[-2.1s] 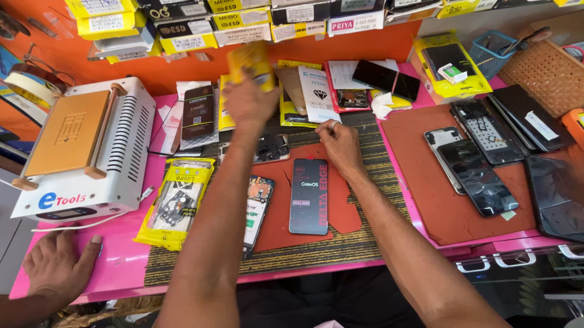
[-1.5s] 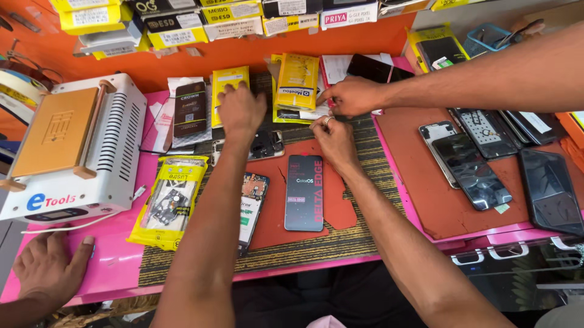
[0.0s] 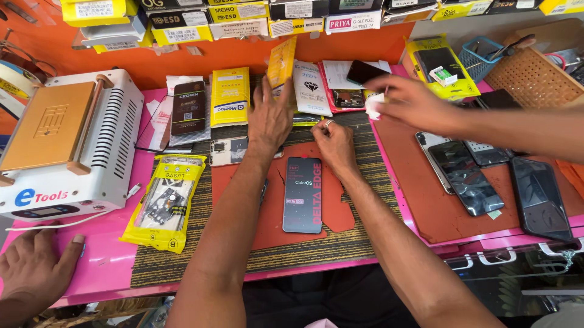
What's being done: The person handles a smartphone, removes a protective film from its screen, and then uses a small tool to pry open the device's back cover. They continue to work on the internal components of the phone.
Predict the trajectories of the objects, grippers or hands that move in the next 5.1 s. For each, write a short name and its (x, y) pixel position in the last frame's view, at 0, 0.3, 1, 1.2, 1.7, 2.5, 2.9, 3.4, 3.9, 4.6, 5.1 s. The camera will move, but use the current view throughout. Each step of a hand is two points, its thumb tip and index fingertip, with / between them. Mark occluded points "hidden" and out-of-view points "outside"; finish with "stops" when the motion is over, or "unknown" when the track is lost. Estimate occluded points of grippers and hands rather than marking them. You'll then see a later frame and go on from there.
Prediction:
white screen protector sleeve with diamond logo: (311, 88) (314, 93) (287, 154) (236, 228) (235, 223) (405, 105) (395, 125) (391, 130) (381, 128) stops
orange-yellow Meetoo packet: (281, 64) (281, 82) (275, 87) stops
left hand: (288, 111)/(288, 80) (311, 116)/(307, 99) (254, 183)/(247, 163) (208, 255)/(205, 233) (254, 236)/(210, 196) (379, 130)/(381, 81) (386, 151)/(389, 112) (385, 153)/(392, 100) (253, 186)/(250, 170) (94, 256)/(93, 263) (88, 248)/(83, 253)

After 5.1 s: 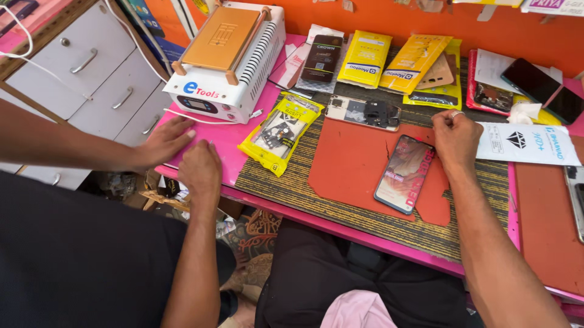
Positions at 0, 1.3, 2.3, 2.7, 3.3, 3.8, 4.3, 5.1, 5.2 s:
small blue pry tool: hidden hidden (395, 133) (472, 132) (576, 214) hidden hidden (547, 237) (547, 237)
left hand: (212, 145)/(206, 148) (203, 128)/(197, 139) (395, 135)/(394, 132) (469, 133)/(469, 130) (572, 216)/(562, 209) (556, 221)/(559, 222) (555, 230)/(556, 234) (487, 170)/(495, 165) (396, 136)/(400, 125)
right hand: (441, 113)/(443, 117) (440, 117)/(437, 120) (447, 117)/(443, 119) (444, 125)/(442, 119) (451, 120)/(451, 122) (445, 119)/(444, 121) (441, 123)/(438, 124) (430, 129)/(436, 130) (443, 124)/(440, 126)

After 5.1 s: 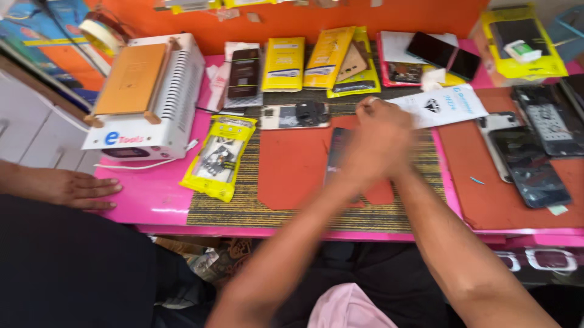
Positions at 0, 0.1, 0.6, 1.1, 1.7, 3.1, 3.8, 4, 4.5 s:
yellow Lustre packet with phone housing: (219, 156) (219, 156) (219, 156) (231, 160) (268, 170) (268, 157) (266, 155) (262, 154) (325, 147)
left hand: (405, 138)/(411, 131) (319, 130)/(320, 119) (218, 203)/(213, 186) (222, 204)/(225, 194) (313, 179)/(304, 180) (288, 163)/(290, 159) (279, 160)/(279, 156) (279, 158)/(278, 155) (351, 200)/(354, 186)
right hand: (353, 112)/(358, 111) (363, 104)/(362, 107) (366, 142)/(363, 140) (476, 172)/(490, 170) (475, 171)/(487, 173) (319, 166)/(315, 159) (294, 162)/(291, 156) (296, 155)/(293, 149) (363, 143)/(359, 137)

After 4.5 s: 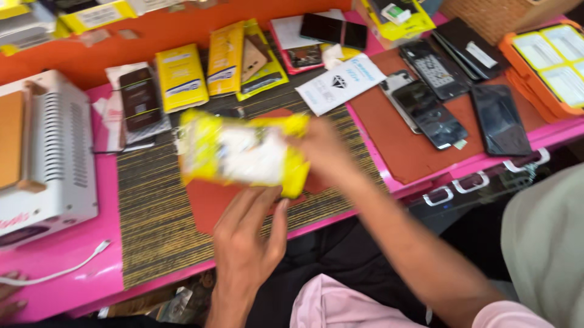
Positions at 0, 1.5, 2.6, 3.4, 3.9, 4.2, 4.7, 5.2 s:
smartphone with Delta Edge screen film: hidden (282, 160) (293, 168) (267, 129) stops
yellow Lustre packet with phone housing: (245, 153) (329, 82) stops
left hand: (278, 203)/(276, 188) (284, 195)/(253, 144) (294, 194)/(275, 158) (290, 146)/(249, 115) (286, 148)/(243, 114) (289, 150)/(256, 126) (288, 149)/(252, 123) (287, 149)/(261, 130)
right hand: (280, 138)/(275, 134) (264, 125)/(223, 111) (357, 137)/(355, 130) (291, 128)/(283, 125) (291, 133)/(285, 126) (296, 130)/(289, 131) (294, 127)/(288, 128) (291, 126)/(286, 127)

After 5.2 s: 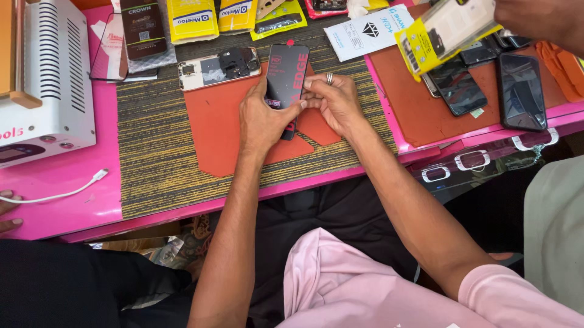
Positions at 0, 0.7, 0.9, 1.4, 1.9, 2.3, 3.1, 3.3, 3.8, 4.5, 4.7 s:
left hand: (304, 104)/(279, 81) (305, 105)/(283, 82) (306, 106)/(285, 83) (306, 109)/(267, 73) (262, 93)/(271, 76) (271, 99)/(272, 80) (266, 97)/(271, 81) stops
right hand: (309, 82)/(304, 82) (311, 86)/(304, 85) (310, 86)/(304, 85) (310, 87)/(304, 86) (312, 86)/(303, 77) (304, 88)/(300, 77) (261, 266)/(248, 245) (245, 262)/(234, 243) (351, 211)/(356, 187) (351, 213)/(367, 213) (326, 200)/(335, 206)

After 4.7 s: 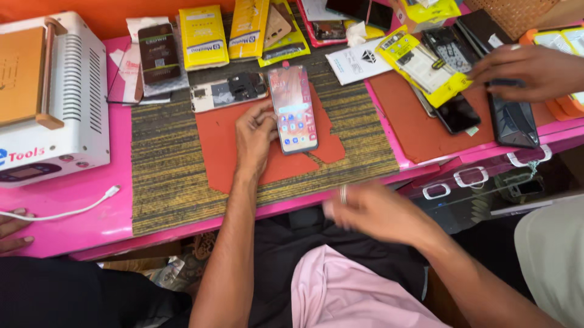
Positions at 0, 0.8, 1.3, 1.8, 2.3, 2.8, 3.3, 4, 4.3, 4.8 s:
smartphone with Delta Edge screen film: (293, 108) (280, 87) (278, 89) (279, 93) stops
left hand: (274, 116)/(276, 102) (262, 98)/(262, 81) (260, 99)/(265, 88) (259, 99)/(268, 97) (269, 99)/(271, 93) (270, 103)/(272, 91) stops
right hand: (333, 212)/(342, 219) (286, 119)/(297, 57) (280, 124)/(295, 57) (294, 113)/(293, 62) (295, 110)/(293, 61) (292, 114)/(293, 61) (293, 119)/(291, 62) (291, 126)/(291, 59) (294, 117)/(292, 60) (288, 110)/(293, 60)

